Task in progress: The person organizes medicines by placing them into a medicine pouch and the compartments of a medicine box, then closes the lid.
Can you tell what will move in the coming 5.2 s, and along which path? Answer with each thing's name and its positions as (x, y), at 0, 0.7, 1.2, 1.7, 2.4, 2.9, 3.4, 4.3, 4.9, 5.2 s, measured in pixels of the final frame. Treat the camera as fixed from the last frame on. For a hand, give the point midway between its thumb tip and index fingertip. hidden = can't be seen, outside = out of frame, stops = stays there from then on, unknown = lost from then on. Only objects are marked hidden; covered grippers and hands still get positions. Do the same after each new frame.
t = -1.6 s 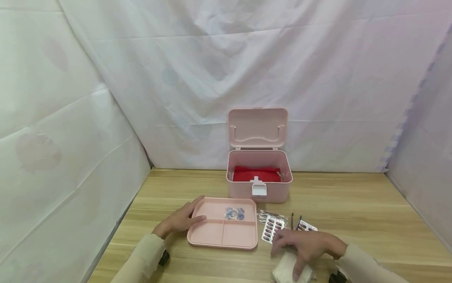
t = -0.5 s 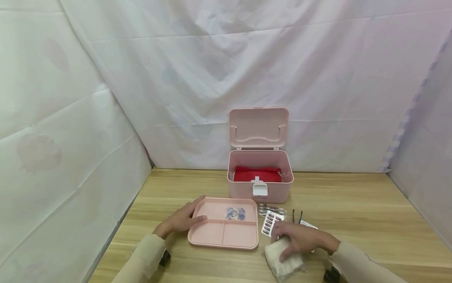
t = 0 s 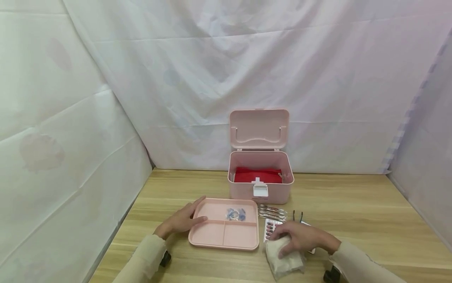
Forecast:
stack of adhesive bandages: (284, 257) (277, 245) (263, 234) (249, 221) (237, 222) (236, 231) (236, 232) (239, 232) stops
right hand: (276, 252) (268, 236) (253, 226) (240, 213) (230, 226) (229, 245) (231, 242) (268, 210) (275, 210) (276, 212)

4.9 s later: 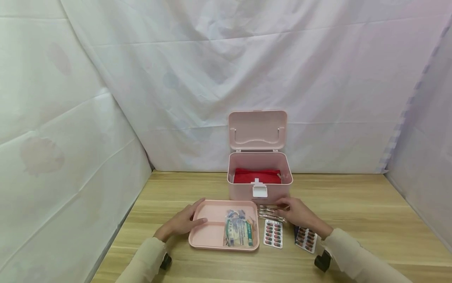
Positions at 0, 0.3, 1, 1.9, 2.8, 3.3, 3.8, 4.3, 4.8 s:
pack of iodine cotton swabs: (272, 213) (272, 213) (272, 213) (271, 211) (272, 209) (266, 210) (253, 211) (243, 209) (234, 212)
right hand: (275, 210) (275, 213) (276, 218) (275, 214) (275, 209) (268, 212) (254, 211) (243, 210) (235, 211)

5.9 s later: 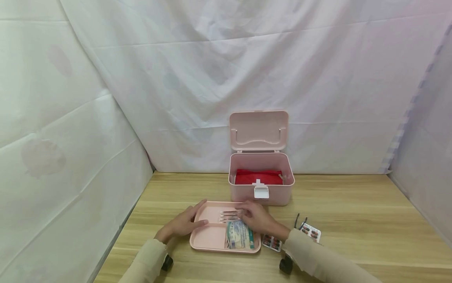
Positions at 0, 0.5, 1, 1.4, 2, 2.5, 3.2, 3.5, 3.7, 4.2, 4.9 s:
blue plastic tweezers: (299, 222) (299, 222) (299, 222) (299, 222) (299, 222) (301, 227) (299, 227) (296, 226) (295, 226) (293, 225) (293, 230)
right hand: (237, 213) (250, 216) (271, 216) (291, 210) (296, 219) (296, 223) stops

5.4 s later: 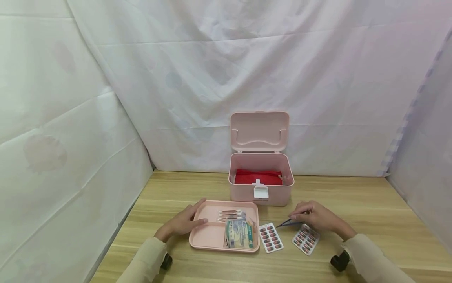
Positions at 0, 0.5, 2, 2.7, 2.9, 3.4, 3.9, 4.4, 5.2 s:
blue plastic tweezers: (290, 222) (273, 217) (225, 211) (223, 216) stops
right hand: (293, 220) (277, 215) (226, 210) (224, 214) (225, 215) (231, 215) (242, 220) (262, 225) (269, 231)

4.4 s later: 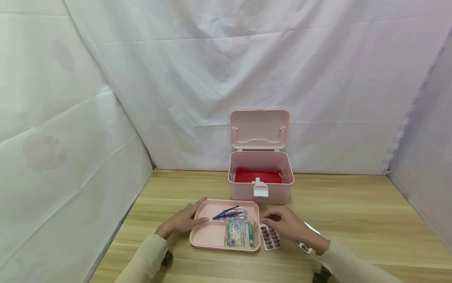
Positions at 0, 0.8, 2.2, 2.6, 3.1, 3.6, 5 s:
capsule blister pack: (270, 237) (271, 236) (273, 235) (274, 228) (274, 227) (268, 221) (216, 227)
right hand: (262, 224) (269, 229) (269, 234) (270, 226) (270, 222) (267, 216) (215, 222)

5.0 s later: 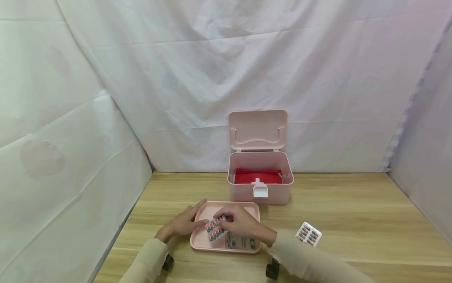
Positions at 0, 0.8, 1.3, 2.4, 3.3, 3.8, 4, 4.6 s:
capsule blister pack: (216, 230) (211, 233) (208, 237) stops
right hand: (215, 224) (209, 235) (206, 238) (207, 237) (237, 222) (268, 217) (277, 218) (299, 225)

